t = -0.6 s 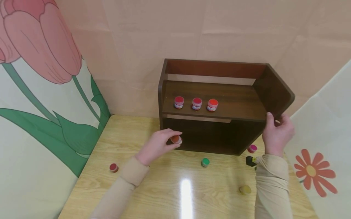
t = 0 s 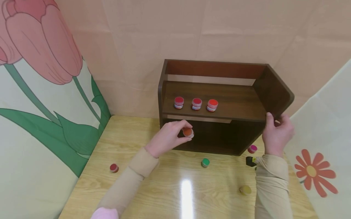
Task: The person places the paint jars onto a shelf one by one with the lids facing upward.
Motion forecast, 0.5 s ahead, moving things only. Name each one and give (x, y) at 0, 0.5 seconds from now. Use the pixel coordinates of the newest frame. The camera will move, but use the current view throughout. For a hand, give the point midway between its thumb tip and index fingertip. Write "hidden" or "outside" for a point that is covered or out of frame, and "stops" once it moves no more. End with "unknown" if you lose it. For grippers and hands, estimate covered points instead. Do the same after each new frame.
orange-brown paint jar: (188, 132) (198, 128)
left hand: (200, 135) (210, 130)

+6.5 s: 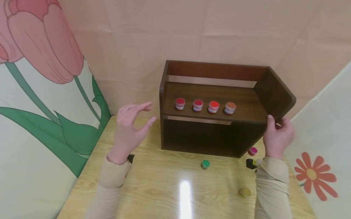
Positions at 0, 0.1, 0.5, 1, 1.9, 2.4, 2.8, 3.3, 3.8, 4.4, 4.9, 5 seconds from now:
red paint jar: hidden hidden (114, 170) (114, 170) (112, 169) (112, 168) (112, 168) (115, 168) (126, 160) (136, 153) (145, 147) (147, 146)
left hand: (162, 111) (153, 116) (134, 142) (125, 162) (125, 168) (125, 167) (124, 168) (127, 167) (138, 160) (148, 154) (159, 147) (160, 147)

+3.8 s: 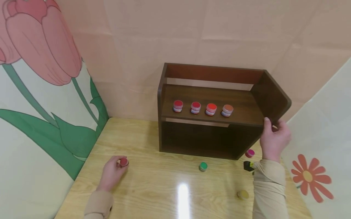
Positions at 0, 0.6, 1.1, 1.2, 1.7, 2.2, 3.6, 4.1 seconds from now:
red paint jar: (123, 162) (134, 155) (143, 149) (145, 148) (153, 147) (162, 143) (192, 135) (204, 133)
left hand: (136, 162) (146, 156) (157, 149) (158, 149) (167, 148) (175, 144) (205, 140) (215, 138)

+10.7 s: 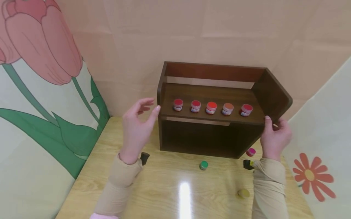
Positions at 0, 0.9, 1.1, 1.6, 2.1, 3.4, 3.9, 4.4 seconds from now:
left hand: (165, 103) (165, 111) (170, 108) stops
right hand: (279, 116) (279, 116) (279, 116) (279, 116) (277, 120) (222, 152) (213, 161) (212, 164)

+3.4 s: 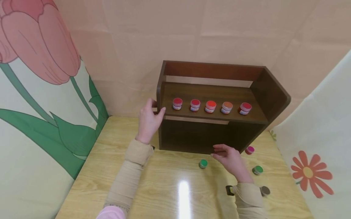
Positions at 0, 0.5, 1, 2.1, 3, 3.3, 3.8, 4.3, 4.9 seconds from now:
green paint jar: (203, 164) (203, 164) (203, 164) (200, 159) (186, 141) (183, 135) (178, 132) (174, 140) (174, 144)
right hand: (222, 150) (212, 160) (211, 162) (207, 158) (194, 140) (191, 134) (187, 132) (183, 139) (184, 144)

